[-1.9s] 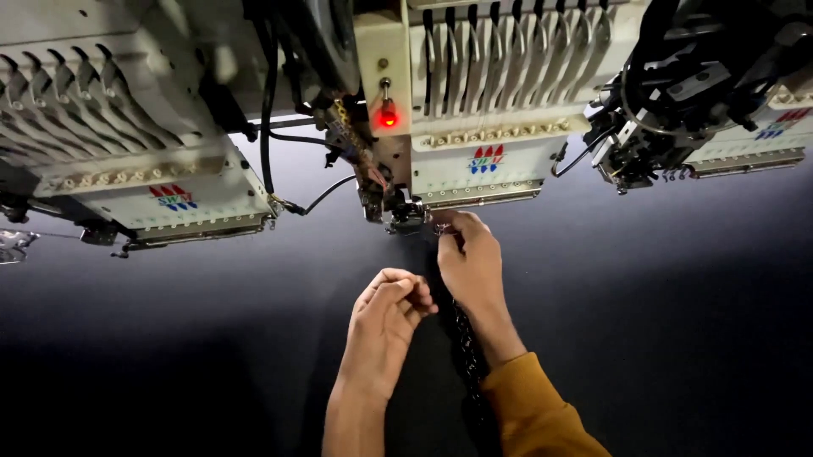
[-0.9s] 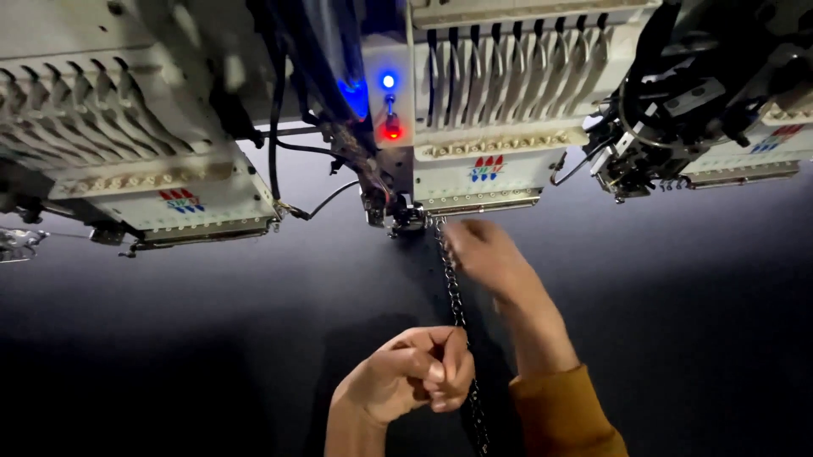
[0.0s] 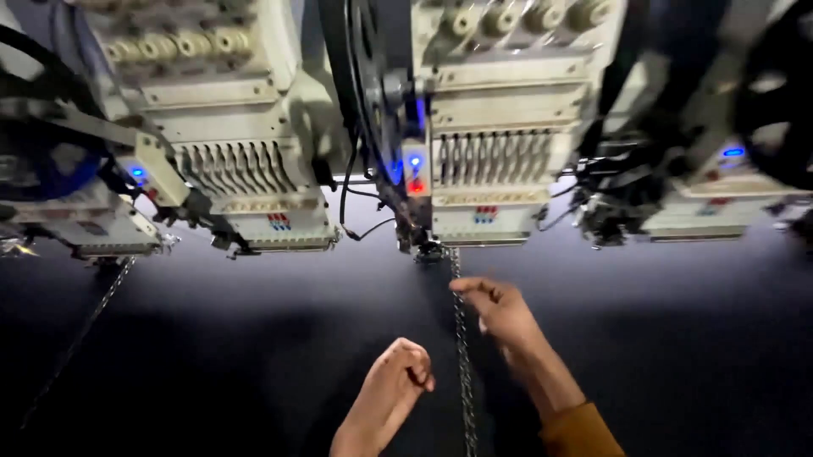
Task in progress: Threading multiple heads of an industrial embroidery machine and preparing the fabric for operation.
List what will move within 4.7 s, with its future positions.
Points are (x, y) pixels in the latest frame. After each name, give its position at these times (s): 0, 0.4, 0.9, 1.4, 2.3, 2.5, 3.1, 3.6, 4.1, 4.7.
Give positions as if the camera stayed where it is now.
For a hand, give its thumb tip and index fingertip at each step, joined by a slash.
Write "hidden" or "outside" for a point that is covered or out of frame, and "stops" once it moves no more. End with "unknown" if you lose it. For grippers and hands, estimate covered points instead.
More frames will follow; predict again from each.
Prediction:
left hand: (419, 364)/(412, 370) (378, 443)/(381, 451) outside outside unknown
right hand: (470, 294)/(452, 289) (424, 423)/(419, 398) outside outside unknown

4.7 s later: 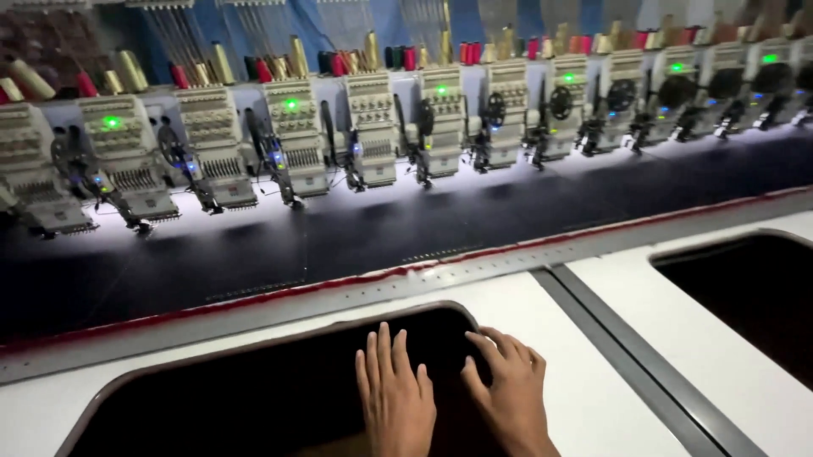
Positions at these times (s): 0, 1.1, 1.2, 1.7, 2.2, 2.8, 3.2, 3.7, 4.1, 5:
left hand: (421, 366)/(403, 332) (391, 316)/(372, 298) (401, 326)/(374, 312) (354, 270)/(350, 264) (343, 250)/(346, 250) (348, 263)/(354, 254) (350, 254)/(347, 254) (357, 252)/(353, 253) (361, 269)/(347, 259) (338, 292)/(318, 280)
right hand: (469, 363)/(467, 335) (404, 306)/(402, 290) (407, 315)/(409, 299) (372, 266)/(371, 254) (363, 256)/(363, 247) (369, 250)/(366, 246) (364, 250)/(364, 250) (365, 250)/(364, 247) (365, 261)/(365, 250) (340, 284)/(343, 269)

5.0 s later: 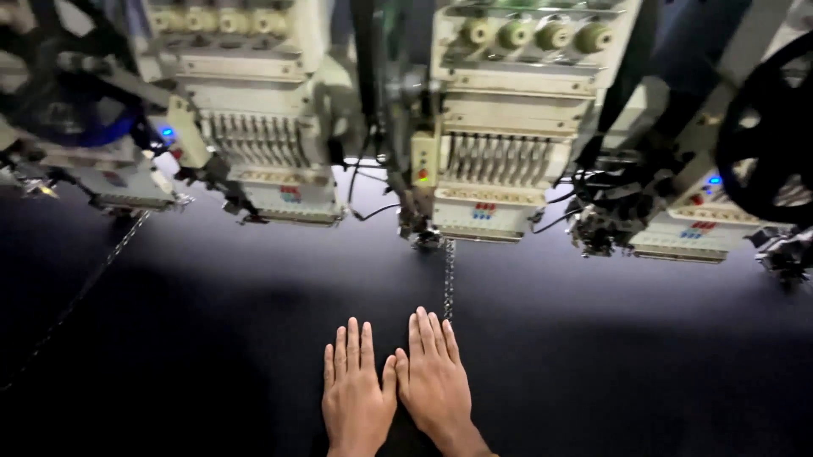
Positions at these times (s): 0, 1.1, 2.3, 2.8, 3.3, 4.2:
left hand: (392, 361)/(364, 326) (92, 345)/(85, 315) (150, 294)/(126, 270) (144, 300)/(124, 279) (195, 355)/(169, 314) outside/(307, 417)
right hand: (399, 352)/(414, 315) (108, 344)/(117, 312) (225, 225)/(233, 224) (208, 256)/(209, 251) (199, 369)/(207, 336) outside

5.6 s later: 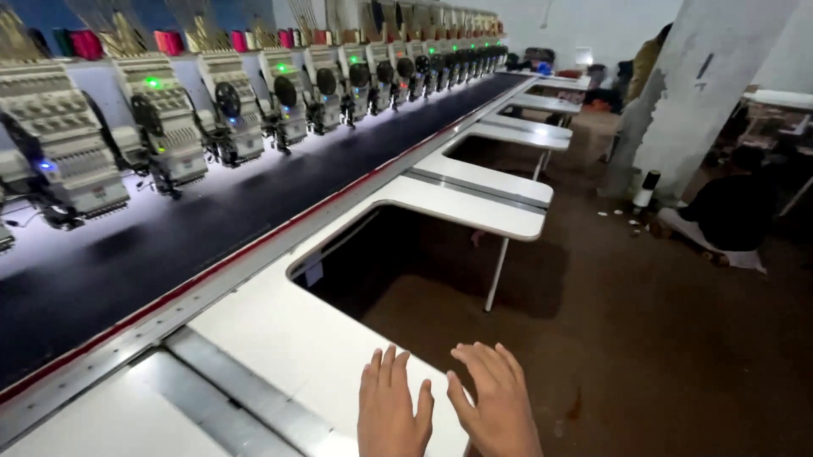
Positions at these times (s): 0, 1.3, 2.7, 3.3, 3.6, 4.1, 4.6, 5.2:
thin embroidery thread: hidden hidden hidden hidden hidden (186, 245) (165, 250) (139, 237)
left hand: (425, 381)/(407, 354) (510, 266)/(487, 252) (414, 201)/(396, 195) (384, 234)/(368, 228) (348, 235)/(332, 225) (194, 262)/(177, 260) (179, 279)/(159, 279) (175, 275)/(161, 277)
right hand: (451, 376)/(452, 353) (544, 267)/(540, 253) (424, 200)/(418, 191) (390, 209)/(386, 211) (356, 214)/(350, 219) (195, 241)/(201, 240) (175, 247)/(174, 249) (141, 232)/(140, 233)

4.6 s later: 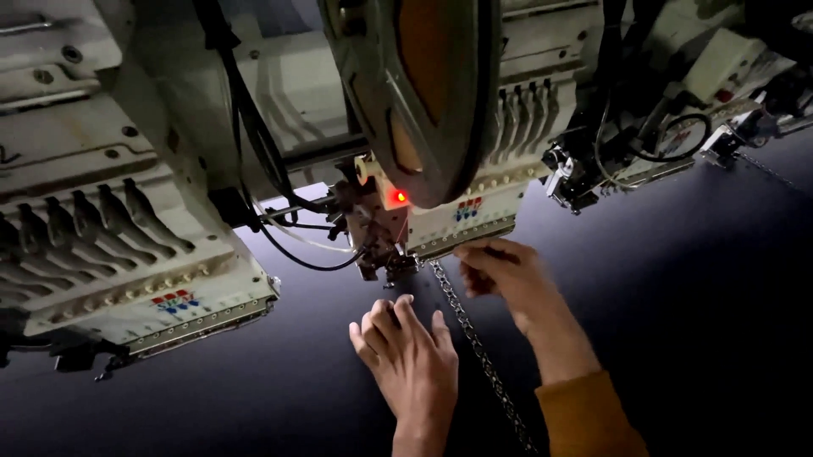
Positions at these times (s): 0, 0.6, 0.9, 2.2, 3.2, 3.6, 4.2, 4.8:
thin embroidery thread: (438, 254) (405, 229) (427, 263) (418, 281) (405, 251) (407, 236) (406, 239) (407, 244)
left hand: (437, 317)/(407, 305) (435, 310)/(411, 302) (436, 293)/(433, 293) (440, 290)/(441, 288) (405, 264)/(408, 266) (410, 260)/(417, 267) stops
right hand: (459, 256)/(454, 256) (414, 224)/(410, 215) (445, 249)/(454, 254) (448, 312)/(433, 312) (415, 249)/(412, 243) (427, 235)/(428, 228) (423, 235)/(421, 232) (416, 245)/(418, 243)

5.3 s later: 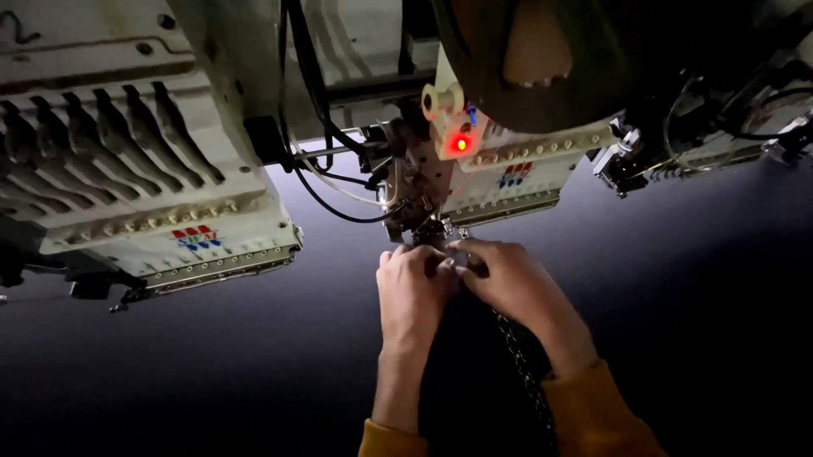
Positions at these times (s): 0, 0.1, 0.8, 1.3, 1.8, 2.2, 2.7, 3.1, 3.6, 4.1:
thin embroidery thread: (447, 254) (446, 254) (448, 231) (450, 229) (452, 229) (453, 228) (454, 229) (452, 229) (452, 256) (444, 248)
left hand: (448, 264)/(443, 261) (446, 259)/(442, 255) (442, 260)/(441, 229) (448, 257)/(446, 226) (449, 257)/(446, 227) (449, 257)/(449, 224) (447, 257)/(447, 223) (448, 256)/(447, 225) (447, 246)/(444, 246) (464, 271)/(460, 270)
right hand: (457, 271)/(447, 248) (454, 268)/(448, 256) (458, 236)/(456, 236) (461, 235)/(458, 232) (461, 234)/(458, 232) (463, 235)/(461, 231) (461, 238)/(460, 233) (460, 239)/(457, 230) (456, 297)/(466, 297) (475, 306)/(455, 227)

